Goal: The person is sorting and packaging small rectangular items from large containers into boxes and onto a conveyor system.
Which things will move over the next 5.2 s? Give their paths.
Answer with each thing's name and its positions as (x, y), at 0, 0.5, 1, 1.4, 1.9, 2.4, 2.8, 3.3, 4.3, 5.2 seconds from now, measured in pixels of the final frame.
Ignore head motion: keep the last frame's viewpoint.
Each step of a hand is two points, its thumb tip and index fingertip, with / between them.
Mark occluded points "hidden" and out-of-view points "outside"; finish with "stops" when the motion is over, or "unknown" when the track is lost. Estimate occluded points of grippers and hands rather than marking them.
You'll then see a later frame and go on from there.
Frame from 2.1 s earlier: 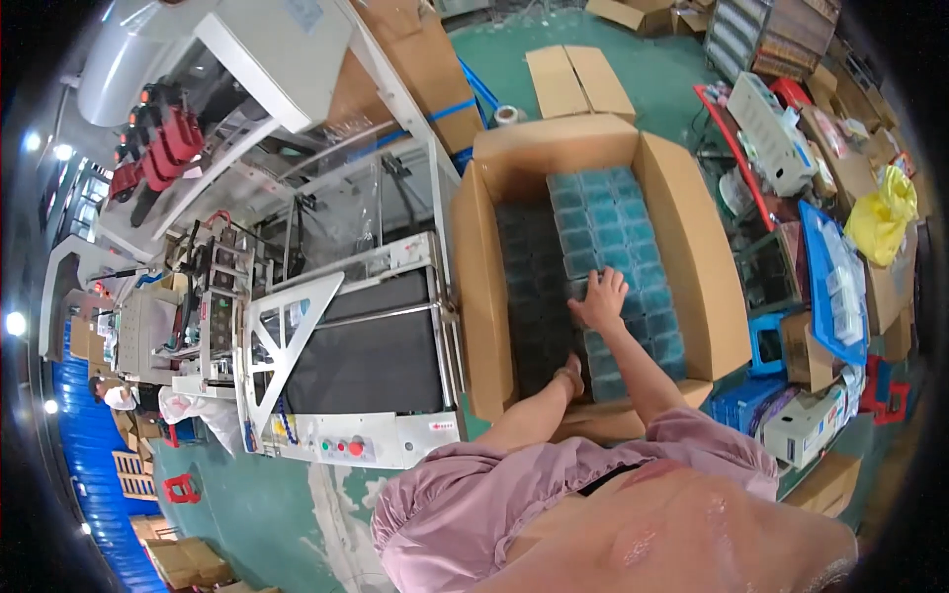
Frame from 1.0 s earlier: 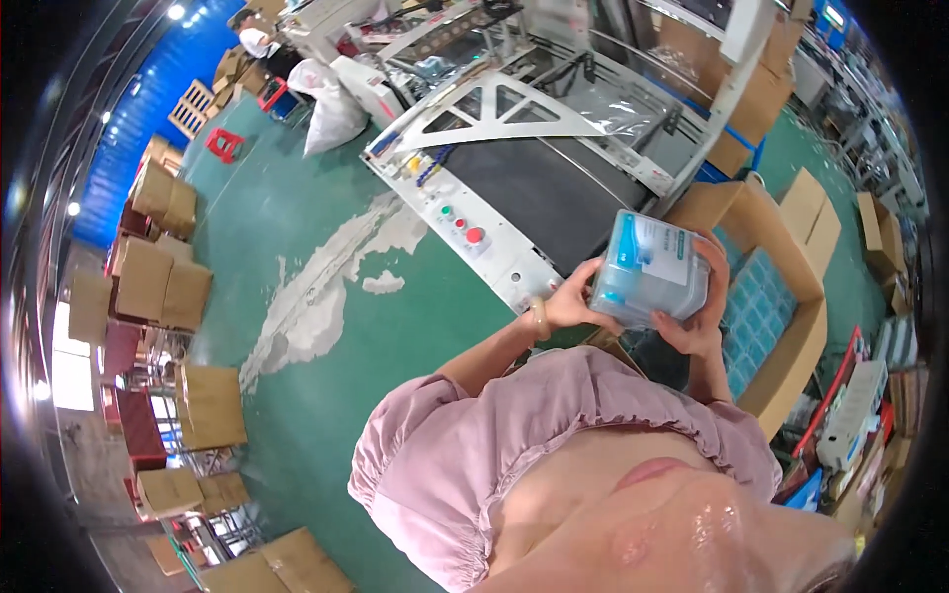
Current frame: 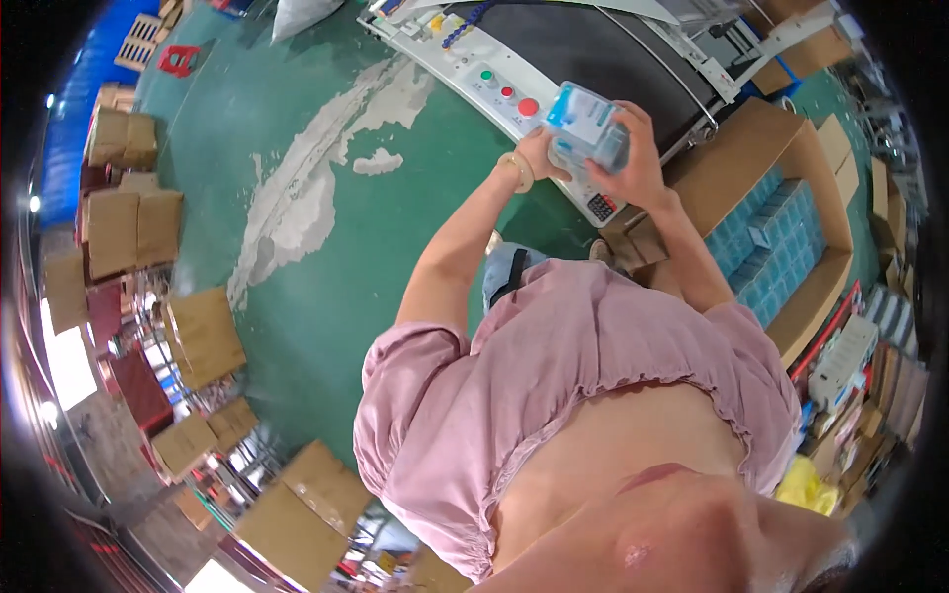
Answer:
left hand: (565, 179)/(560, 127) (538, 172)/(518, 95) (365, 128)/(356, 120) (290, 54)/(287, 52) (275, 1)/(275, 2) outside outside outside outside outside
right hand: (597, 157)/(619, 113) (594, 157)/(644, 96) (358, 92)/(356, 79) outside outside outside outside outside outside outside

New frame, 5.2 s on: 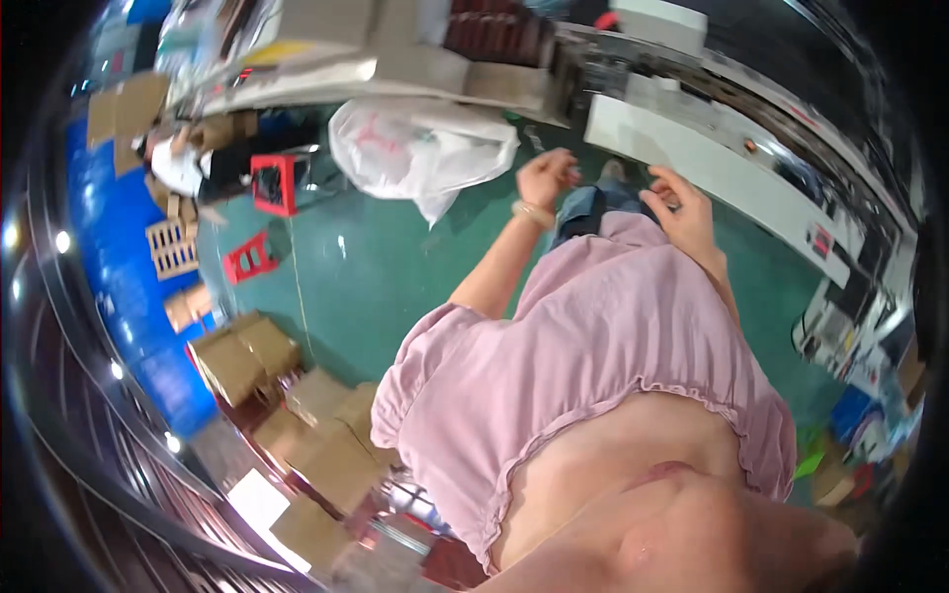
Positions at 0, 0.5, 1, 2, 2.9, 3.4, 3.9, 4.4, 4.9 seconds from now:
left hand: (563, 155)/(569, 154) (431, 139)/(423, 139) (731, 304)/(734, 294) (856, 408)/(871, 380) (901, 405)/(909, 379) (878, 407)/(875, 393) (900, 391)/(896, 373) (901, 393)/(902, 381) (885, 404)/(885, 395)
right hand: (649, 195)/(653, 173) (665, 215)/(671, 199) (730, 371)/(738, 365) (802, 470)/(805, 470) unknown

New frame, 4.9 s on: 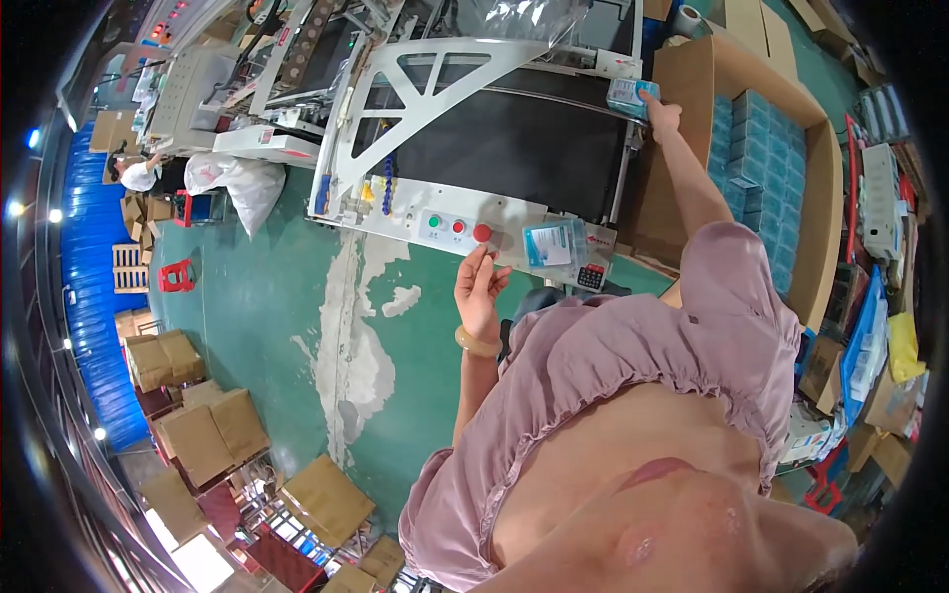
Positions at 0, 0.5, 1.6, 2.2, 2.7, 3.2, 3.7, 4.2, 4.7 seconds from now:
clear plastic case with blue label: (632, 98) (580, 84) hidden hidden hidden hidden hidden hidden hidden
clear plastic case with blue label: (549, 245) (549, 245) (520, 245) (641, 91) (629, 97) (449, 100) (449, 100) (449, 100) hidden
clear plastic case with blue label: hidden hidden hidden (555, 240) (555, 240) (551, 241) (631, 123) (653, 87) (634, 97)
clear plastic case with blue label: hidden hidden hidden hidden hidden hidden (567, 235) (559, 247) (557, 251)
left hand: (485, 262)/(486, 250) (541, 271)/(510, 219) (489, 240)/(521, 233) (501, 256)/(505, 248) (493, 263)/(496, 255) (540, 229)/(530, 220) (569, 261)/(552, 210) (561, 271)/(547, 226) (554, 274)/(538, 234)
right hand: (639, 91)/(665, 105) (579, 197)/(574, 166) (570, 241)/(558, 196) (648, 88)/(673, 99) (637, 96)/(657, 106) (582, 260)/(554, 230) (645, 135)/(651, 126) (663, 91)/(677, 101) (641, 96)/(667, 109)

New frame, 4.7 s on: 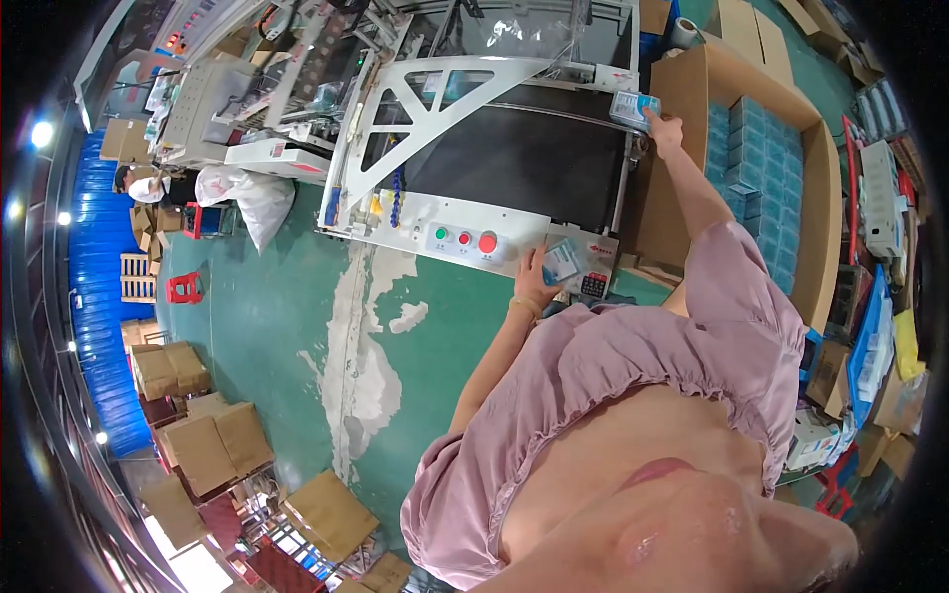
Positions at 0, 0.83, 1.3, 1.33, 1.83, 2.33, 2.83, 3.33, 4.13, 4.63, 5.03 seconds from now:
clear plastic case with blue label: (635, 110) (601, 105) (545, 94) (545, 94) (545, 94) (545, 94) (545, 94) hidden hidden hidden hidden
clear plastic case with blue label: (562, 262) (559, 260) (545, 268) (545, 268) (610, 132) (633, 110) (629, 106) (565, 91) hidden hidden hidden
clear plastic case with barcode label: hidden hidden hidden hidden hidden hidden hidden hidden hidden (744, 189) (774, 125)
clear plastic case with barcode label: hidden hidden hidden hidden hidden hidden hidden hidden hidden (739, 173) (776, 135)
clear plastic case with barcode label: hidden hidden hidden hidden hidden hidden hidden hidden hidden (733, 157) (774, 141)
clear plastic case with barcode label: hidden hidden hidden hidden hidden hidden hidden hidden hidden (736, 141) (786, 145)
clear plastic case with barcode label: hidden hidden hidden hidden hidden hidden hidden hidden hidden (738, 122) (797, 148)
left hand: (560, 286)/(543, 246) (563, 283)/(541, 245) (523, 271)/(542, 274) (522, 270)/(542, 272) (454, 390)/(447, 387) (467, 400)/(463, 393) (480, 394)/(474, 390) (479, 345)/(475, 339) (712, 177)/(713, 181) (699, 189)/(711, 193) (767, 156)/(760, 121)
right hand: (642, 109)/(667, 121) (613, 125)/(621, 127) (564, 275)/(552, 236) (565, 272)/(553, 235) (625, 133)/(640, 130) (644, 105)/(664, 117) (638, 101)/(653, 113) (634, 253)/(626, 222) (743, 201)/(741, 195) (736, 120)/(747, 106) (787, 132)/(770, 126)

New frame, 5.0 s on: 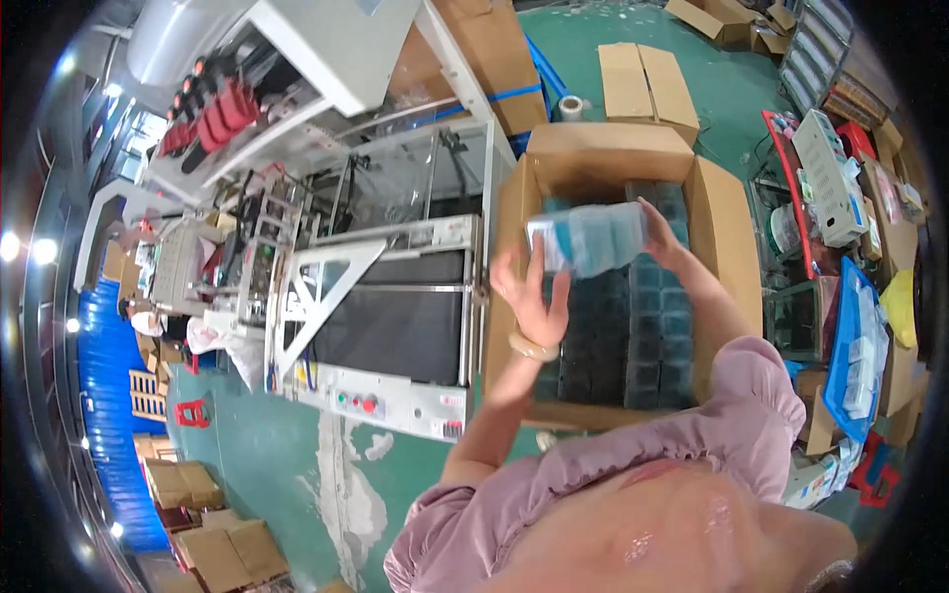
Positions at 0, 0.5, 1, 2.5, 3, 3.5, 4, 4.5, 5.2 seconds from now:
clear plastic case with barcode label: (550, 245) (477, 317) (371, 431) (320, 344) (320, 344) (320, 344) hidden hidden hidden
clear plastic case with barcode label: (580, 242) (506, 344) hidden (398, 421) (441, 230) (460, 253) (403, 275) stops
clear plastic case with barcode label: (602, 237) hidden hidden hidden (422, 417) (415, 427) (419, 417) (435, 409) (420, 395)
clear plastic case with barcode label: (621, 233) hidden hidden hidden hidden hidden hidden hidden (421, 438)
left hand: (563, 277)/(538, 246) (505, 405)/(460, 337) (458, 428)/(426, 382) (454, 433)/(412, 400) (449, 448)/(408, 422) (442, 455)/(404, 435) (446, 446)/(408, 427) (464, 437)/(423, 408) (461, 441)/(421, 414)
right hand: (639, 204)/(624, 204) (540, 310)/(516, 316) (431, 429)/(368, 353) (435, 418)/(378, 383) (461, 240)/(462, 198) (477, 263)/(479, 220) (436, 321)/(424, 295) (464, 418)/(417, 375) (456, 402)/(418, 356)

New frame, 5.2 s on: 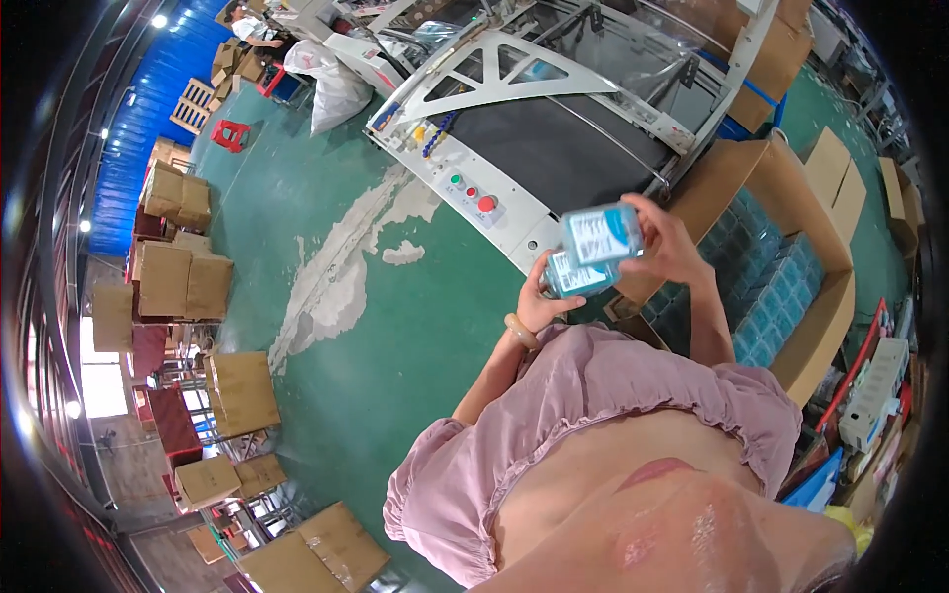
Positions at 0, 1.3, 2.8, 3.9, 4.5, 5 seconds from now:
clear plastic case with barcode label: (602, 233) (616, 119) hidden hidden hidden hidden
clear plastic case with barcode label: (580, 273) (569, 261) (658, 149) (572, 98) stops
clear plastic case with barcode label: hidden hidden (560, 280) (586, 266) (675, 156) (656, 149)
left hand: (582, 303)/(557, 251) (566, 296)/(540, 251) (560, 300)/(534, 256) (586, 293)/(567, 248) (549, 274)/(544, 261) (537, 283)/(531, 271)
right hand: (630, 264)/(630, 199) (601, 266)/(586, 224) (658, 167)/(684, 143) (604, 295)/(597, 239) (670, 169)/(705, 156) (652, 164)/(688, 150)

